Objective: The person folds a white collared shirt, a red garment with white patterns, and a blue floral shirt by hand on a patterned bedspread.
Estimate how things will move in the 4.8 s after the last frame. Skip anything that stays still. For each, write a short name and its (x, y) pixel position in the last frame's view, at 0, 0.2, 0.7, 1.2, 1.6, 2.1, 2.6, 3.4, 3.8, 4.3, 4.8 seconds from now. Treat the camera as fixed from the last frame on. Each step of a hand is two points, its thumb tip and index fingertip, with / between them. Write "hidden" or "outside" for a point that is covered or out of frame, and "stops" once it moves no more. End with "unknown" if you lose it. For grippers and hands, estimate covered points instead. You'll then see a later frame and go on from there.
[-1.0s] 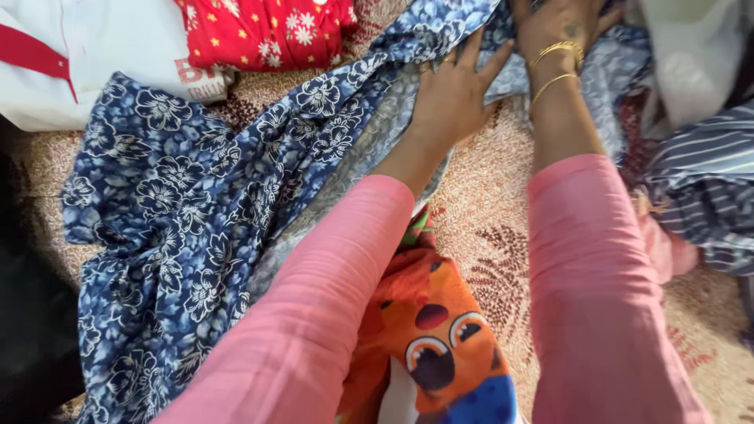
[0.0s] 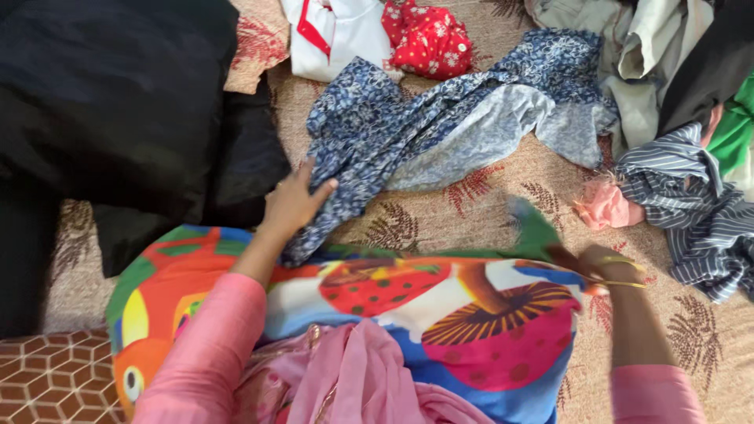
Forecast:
blue floral shirt: (442, 127) (432, 125) (438, 126) (443, 130) (441, 131) (387, 134) (386, 135) (378, 149) (439, 120) (402, 138) (410, 158)
folded black cloth: (242, 171) (236, 170) (215, 168) (180, 217) stops
left hand: (331, 188)/(308, 158) (290, 190)/(290, 172) (229, 169)/(212, 153) (310, 190)/(329, 155) (302, 170)/(298, 150) (204, 101)/(180, 95) (271, 183)/(265, 153) (256, 195)/(254, 153) (356, 152)/(374, 120) (314, 157)/(313, 164) (282, 142)/(285, 126)
right hand: (547, 250)/(567, 265) (559, 245)/(566, 231) (424, 178)/(419, 151) (451, 157)/(457, 149) (495, 153)/(493, 157) (546, 84)/(563, 55) (426, 166)/(441, 134) (505, 115)/(509, 83) (420, 148)/(431, 106) (433, 192)/(446, 154) (502, 202)/(504, 199)

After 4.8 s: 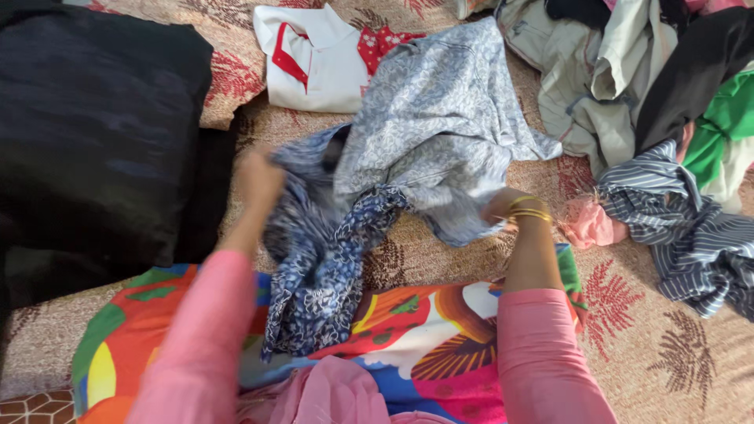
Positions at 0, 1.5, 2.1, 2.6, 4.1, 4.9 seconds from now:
blue floral shirt: (395, 177) (395, 183) (363, 186) (343, 173) (361, 162) (376, 166)
left hand: (265, 164)/(268, 148) (248, 119)/(238, 120) (240, 121)/(221, 108) (207, 100)/(217, 93) (334, 67)/(336, 63) (259, 197)/(250, 190)
right hand: (487, 217)/(488, 214) (554, 149)/(592, 140) (451, 143)/(469, 138) (417, 38)/(415, 28) (546, 100)/(535, 104) (558, 190)/(586, 179)

